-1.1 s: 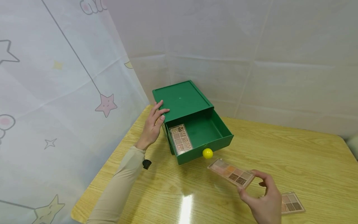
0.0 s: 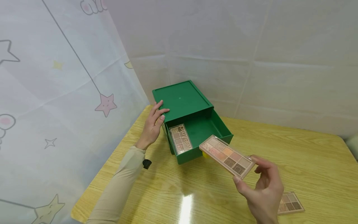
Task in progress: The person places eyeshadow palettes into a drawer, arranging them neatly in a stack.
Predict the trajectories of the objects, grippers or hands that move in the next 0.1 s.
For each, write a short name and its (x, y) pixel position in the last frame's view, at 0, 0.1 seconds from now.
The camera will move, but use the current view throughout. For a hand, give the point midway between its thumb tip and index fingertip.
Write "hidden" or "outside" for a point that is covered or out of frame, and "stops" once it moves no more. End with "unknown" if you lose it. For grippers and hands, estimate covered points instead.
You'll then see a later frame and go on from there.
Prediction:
eyeshadow palette in clear case: (227, 157) (220, 154)
right hand: (239, 170) (231, 166)

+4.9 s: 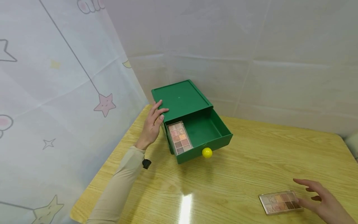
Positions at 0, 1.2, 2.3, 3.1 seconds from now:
eyeshadow palette in clear case: (281, 202) (281, 202) (271, 193) (265, 184)
right hand: (290, 187) (287, 199) (281, 195) (275, 187)

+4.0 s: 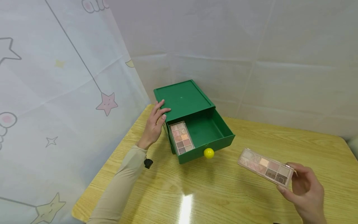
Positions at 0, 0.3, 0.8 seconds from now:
eyeshadow palette in clear case: hidden (261, 164) (244, 154)

